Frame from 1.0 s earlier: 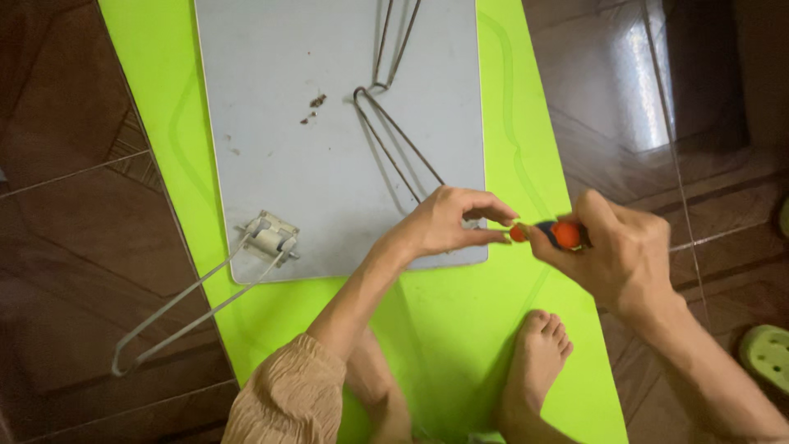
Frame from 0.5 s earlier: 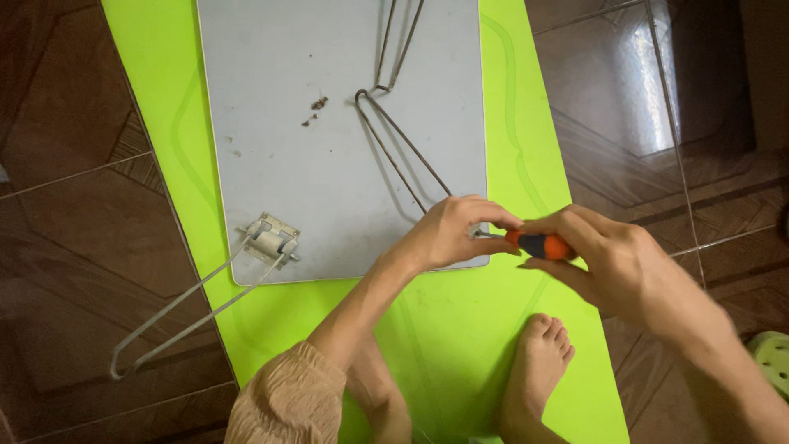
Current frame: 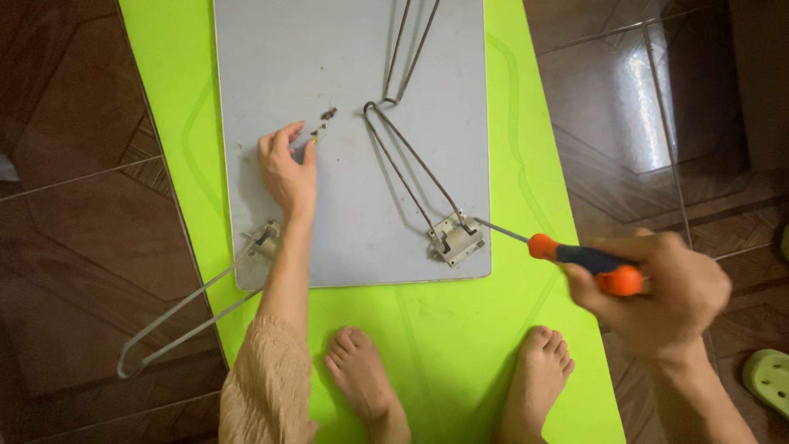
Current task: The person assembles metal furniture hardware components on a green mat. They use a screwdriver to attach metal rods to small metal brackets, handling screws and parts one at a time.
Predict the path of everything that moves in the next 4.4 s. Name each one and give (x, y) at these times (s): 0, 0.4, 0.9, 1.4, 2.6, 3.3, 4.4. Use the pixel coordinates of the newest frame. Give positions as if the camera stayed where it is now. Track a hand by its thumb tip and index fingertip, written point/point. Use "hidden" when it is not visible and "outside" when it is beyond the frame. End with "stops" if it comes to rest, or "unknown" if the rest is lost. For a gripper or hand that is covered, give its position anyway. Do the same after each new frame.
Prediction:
orange and blue screwdriver: (557, 252) (557, 231) (569, 221) (594, 232) (576, 238) (509, 249) (514, 247)
small dark screw: (314, 133) (320, 141) (351, 156) (410, 185) (419, 173) (452, 254) (449, 255)
left hand: (313, 146)/(300, 128) (318, 145)/(314, 141) (324, 148)/(327, 141) (392, 181)/(396, 160) (404, 181)/(425, 169) (442, 231)/(439, 211) (425, 201)/(427, 212)
right hand: (576, 258)/(610, 248) (635, 212)/(620, 228) (669, 209)/(633, 221) (715, 269)/(672, 259) (652, 291)/(661, 260) (526, 236)/(544, 229) (535, 229)/(551, 224)

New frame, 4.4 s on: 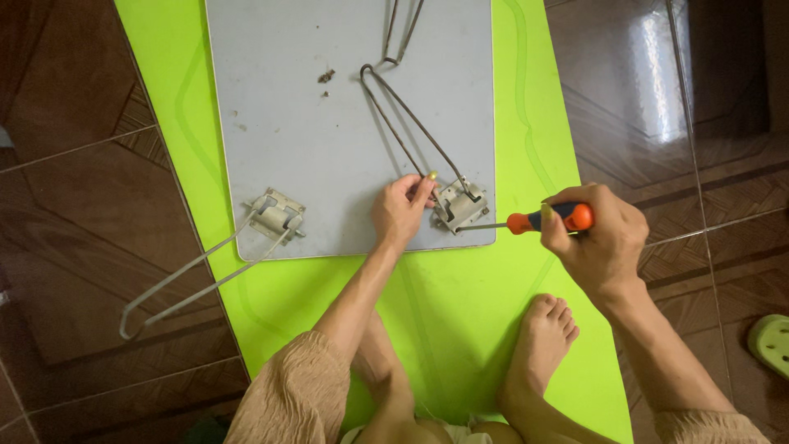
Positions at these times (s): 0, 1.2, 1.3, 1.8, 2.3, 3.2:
orange and blue screwdriver: (524, 223) (487, 235) (485, 233) (500, 234) (502, 231) (499, 241)
left hand: (431, 178)/(433, 190) (484, 267)/(469, 227) (502, 254)/(484, 221) (497, 244)/(492, 221) (495, 245)/(497, 217) (490, 254)/(500, 235)
right hand: (547, 205)/(564, 199) (483, 231)/(511, 219) (491, 230)/(508, 222) (501, 237)/(546, 235) (495, 235)/(530, 228) (487, 258)/(507, 224)

